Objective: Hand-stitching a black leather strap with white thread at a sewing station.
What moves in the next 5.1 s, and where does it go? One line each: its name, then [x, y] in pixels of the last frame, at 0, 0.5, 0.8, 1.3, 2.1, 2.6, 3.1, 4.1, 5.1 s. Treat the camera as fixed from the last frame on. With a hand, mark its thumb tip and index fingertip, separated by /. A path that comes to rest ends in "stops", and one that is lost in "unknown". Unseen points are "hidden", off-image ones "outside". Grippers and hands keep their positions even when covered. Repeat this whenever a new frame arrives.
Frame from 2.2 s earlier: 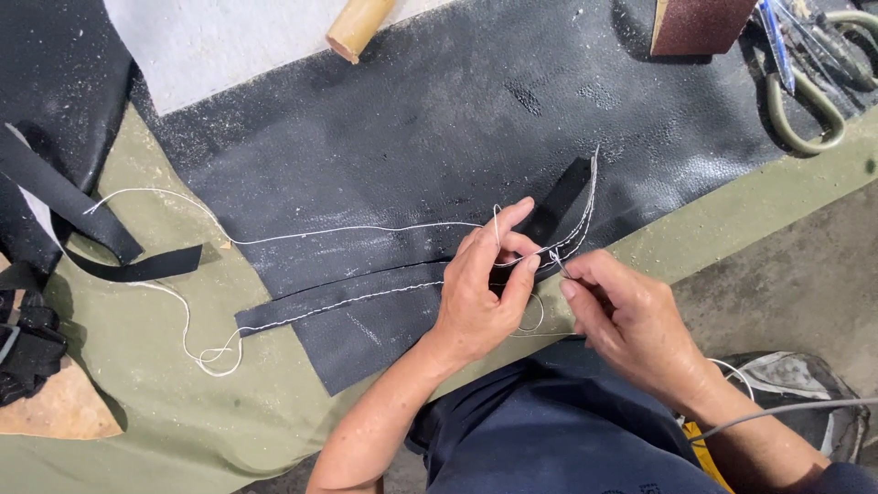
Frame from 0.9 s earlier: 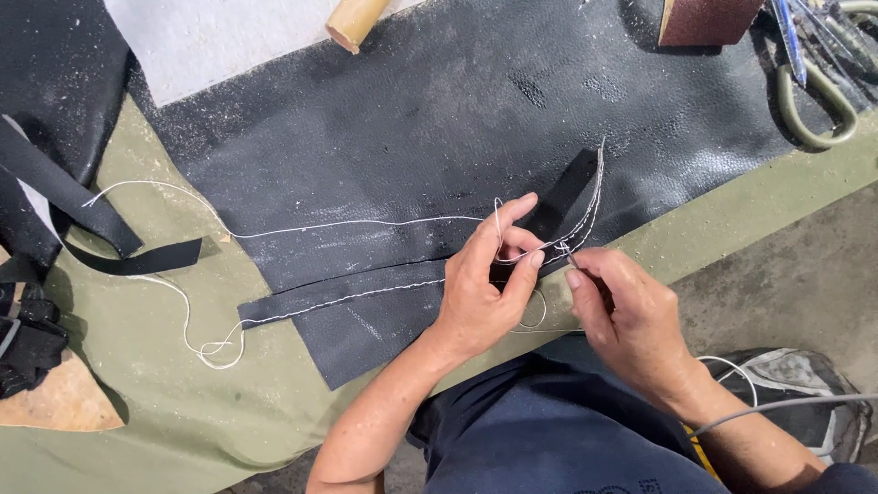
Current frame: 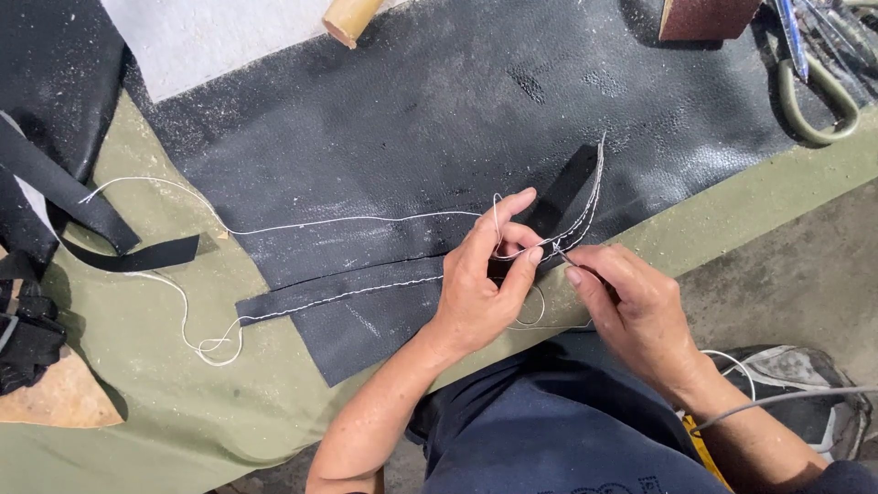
black leather strap with white stitching: [429, 268] [429, 268] [429, 271] [421, 275] [413, 283] [466, 259] [451, 255] [402, 280] [456, 270]
wooden-handled stitching awl: [584, 273] [584, 273] [585, 272] [821, 218] [592, 232] [618, 231] [609, 220] [621, 233] [602, 247]
white thread: [370, 218] [369, 218] [365, 219] [360, 220] [366, 223] [365, 218] [365, 207] [350, 220] [321, 263]
left hand: [535, 250]/[529, 196] [533, 249]/[526, 193] [534, 251]/[528, 194] [520, 240]/[498, 173] [520, 253]/[519, 187] [461, 216]/[431, 246] [304, 214]/[286, 201] [503, 272]/[506, 274] [462, 291]/[438, 321]
right hand: [571, 271]/[565, 263] [568, 268]/[564, 262] [570, 266]/[564, 258] [782, 211]/[793, 206] [564, 248]/[546, 232] [579, 240]/[570, 246] [572, 227]/[558, 235] [566, 243]/[543, 238] [556, 243]/[547, 244]

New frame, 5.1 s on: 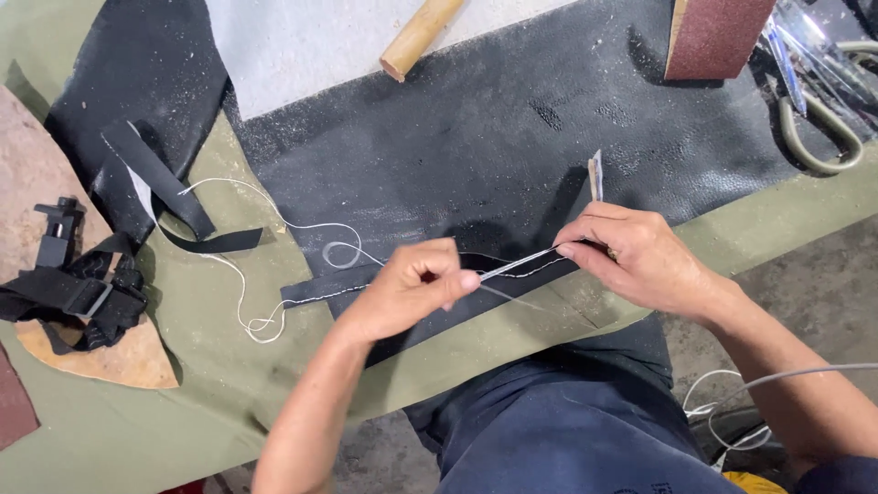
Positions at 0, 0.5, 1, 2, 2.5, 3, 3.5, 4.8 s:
black leather strap with white stitching: [473, 263] [396, 271] [466, 255] [458, 250] [470, 244] [434, 256] [433, 260] [462, 239]
wooden-handled stitching awl: [604, 248] [604, 238] [605, 228] [604, 212] [611, 213] [624, 207] [630, 191] [634, 201]
white thread: [359, 250] [372, 253] [405, 227] [410, 195] [412, 204] [359, 207] stops
left hand: [475, 276]/[454, 303] [472, 231]/[459, 269] [218, 216]/[215, 221] [414, 212]/[414, 220] [331, 478]/[338, 457] [549, 225]/[542, 192] [538, 216]/[541, 206] [570, 274]/[578, 262]
right hand: [563, 243]/[555, 244] [544, 261]/[545, 272] [573, 225]/[575, 230] [577, 217]/[569, 199] [580, 215]/[578, 210] [593, 209]/[589, 204] [598, 197]/[605, 177] [619, 206]/[604, 164]

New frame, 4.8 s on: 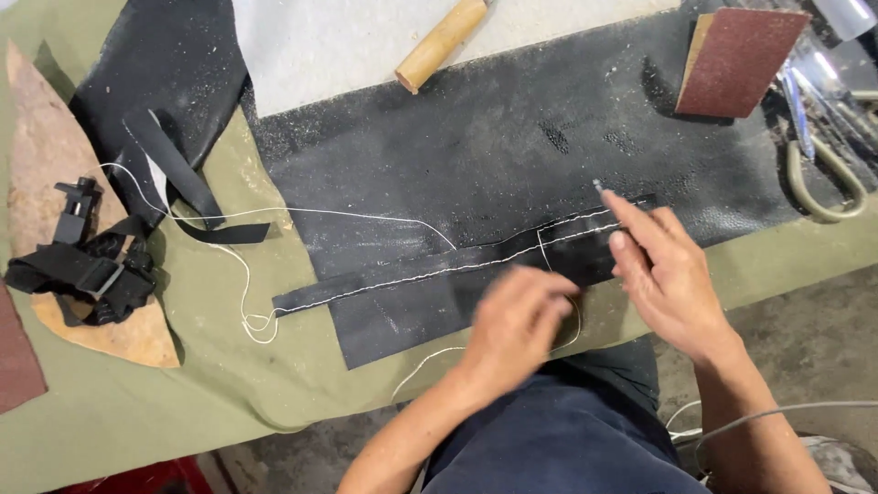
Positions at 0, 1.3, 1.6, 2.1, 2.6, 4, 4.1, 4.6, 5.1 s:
black leather strap with white stitching: [460, 258] [417, 276] [420, 276] [428, 273] [432, 271] [468, 263] [469, 264] [453, 262] [463, 264]
wooden-handled stitching awl: [631, 236] [565, 274] [567, 275] [563, 276] [562, 273] [570, 273] [569, 275] [572, 278] [563, 276]
white thread: [343, 214] [363, 213] [370, 213] [376, 215] [381, 216] [411, 226] [409, 227] [404, 230] [406, 238]
left hand: [562, 302]/[570, 291] [512, 255]/[514, 250] [512, 255]/[513, 248] [512, 253]/[513, 234] [513, 256]/[514, 236] [530, 253]/[536, 276] [529, 255]/[537, 279] [513, 263]/[517, 291] [535, 276]/[535, 298]
right hand: [616, 240]/[606, 196] [567, 268]/[546, 237] [570, 269]/[549, 239] [567, 270]/[548, 237] [565, 269]/[546, 236] [566, 269]/[549, 258] [566, 270]/[549, 259] [572, 269]/[538, 241] [568, 273]/[540, 260]

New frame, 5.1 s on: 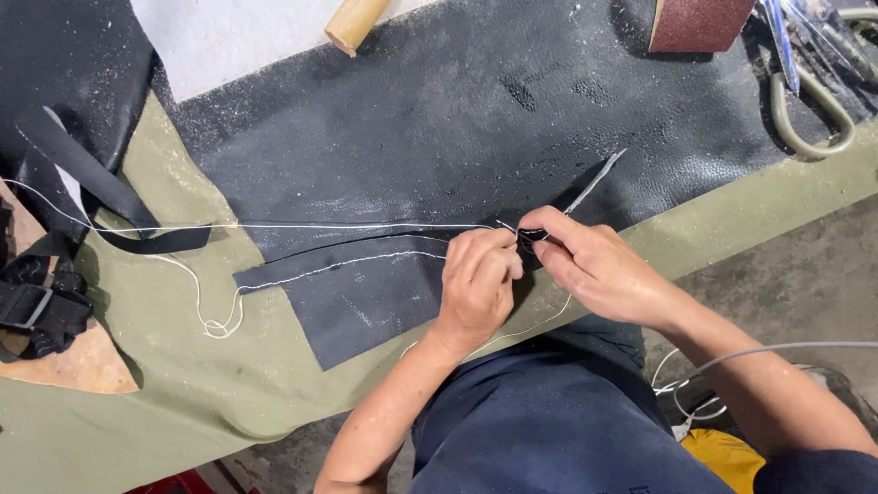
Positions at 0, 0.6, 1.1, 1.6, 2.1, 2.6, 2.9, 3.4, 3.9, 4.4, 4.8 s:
black leather strap with white stitching: [431, 247] [383, 258] [438, 260] [394, 257] [381, 257] [388, 252] [399, 246] [412, 234] [442, 234] [392, 238] [410, 242]
wooden-handled stitching awl: [540, 247] [567, 256] [572, 265] [565, 266] [557, 253] [553, 253] [557, 252] [553, 266] [563, 256] [559, 259] [552, 252]
white thread: [364, 225] [359, 224] [358, 211] [352, 204] [372, 188] [377, 188] [377, 218] [374, 220] [389, 194] [364, 204] [372, 209]
left hand: [511, 251]/[512, 275] [486, 240]/[505, 210] [486, 219]/[487, 230] [473, 190]/[509, 181] [495, 234]/[508, 183] [497, 220]/[493, 234] [507, 250]/[518, 244] [473, 222]/[491, 228] [381, 207]/[377, 201] [506, 235]/[509, 225] [501, 255]/[514, 273]
right hand: [546, 244]/[516, 231] [561, 260]/[540, 234] [558, 265]/[533, 241] [553, 268]/[529, 245] [552, 258]/[535, 232] [549, 255]/[529, 235] [558, 251]/[537, 229] [554, 259]/[526, 230] [565, 249]/[538, 221] [561, 255]/[532, 226] [555, 251]/[529, 222]

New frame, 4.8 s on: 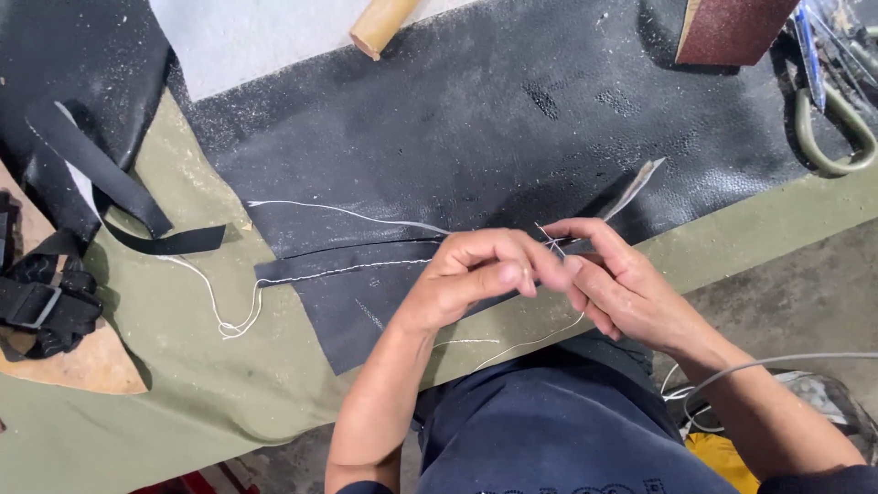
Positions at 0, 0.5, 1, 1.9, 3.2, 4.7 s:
black leather strap with white stitching: [428, 251] [412, 254] [404, 259] [442, 235] [435, 238] [448, 214]
white thread: [398, 222] [402, 226] [403, 224] [415, 224] [416, 225] [415, 209]
left hand: [529, 273]/[541, 290] [529, 262]/[526, 239] [515, 226]/[509, 232] [542, 249]/[541, 256] [538, 263]/[533, 248] [531, 251]/[525, 252]
right hand: [576, 264]/[548, 233] [575, 262]/[549, 232] [571, 273]/[543, 247] [582, 272]/[557, 242] [576, 274]/[550, 246] [572, 286]/[571, 257]

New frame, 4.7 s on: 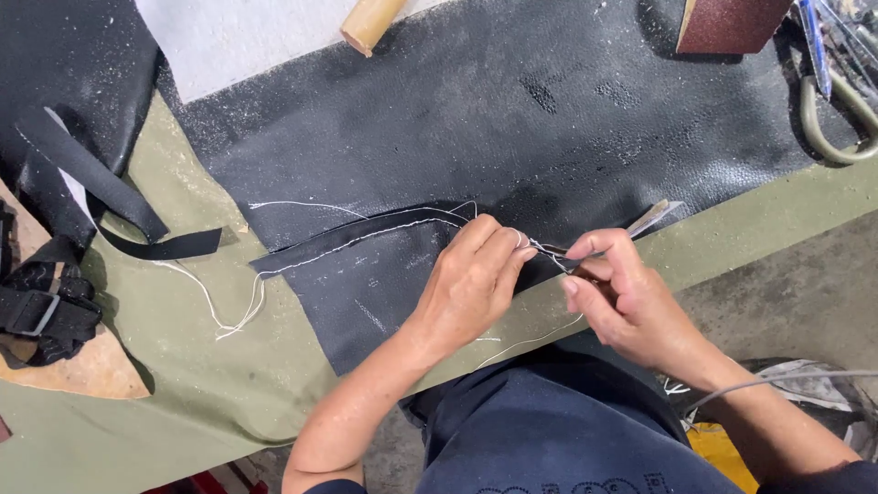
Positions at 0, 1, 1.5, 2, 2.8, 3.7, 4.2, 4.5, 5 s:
black leather strap with white stitching: [446, 214] [425, 222] [435, 235] [434, 242] [435, 255] [439, 272] [447, 250] [451, 249] [458, 239]
wooden-handled stitching awl: [582, 277] [594, 277] [595, 280] [591, 292] [604, 313] [611, 295] [610, 331] [611, 354] [616, 360]
white thread: [412, 210] [405, 213] [393, 225] [396, 230] [400, 235] stops
left hand: [531, 250]/[524, 251] [536, 249]/[528, 258] [546, 247]/[537, 254] [542, 253]/[538, 261] [549, 260]/[545, 266] [560, 265]/[546, 241] [553, 266]/[541, 242] [547, 260]/[539, 256] [580, 287]/[572, 286]
right hand: [573, 284]/[571, 254] [592, 285]/[586, 260] [588, 280]/[569, 269] [591, 288]/[570, 274] [600, 297]/[586, 298] [604, 296]/[603, 295] [601, 298]/[578, 300] [597, 312]/[580, 330] [592, 301]/[585, 305]

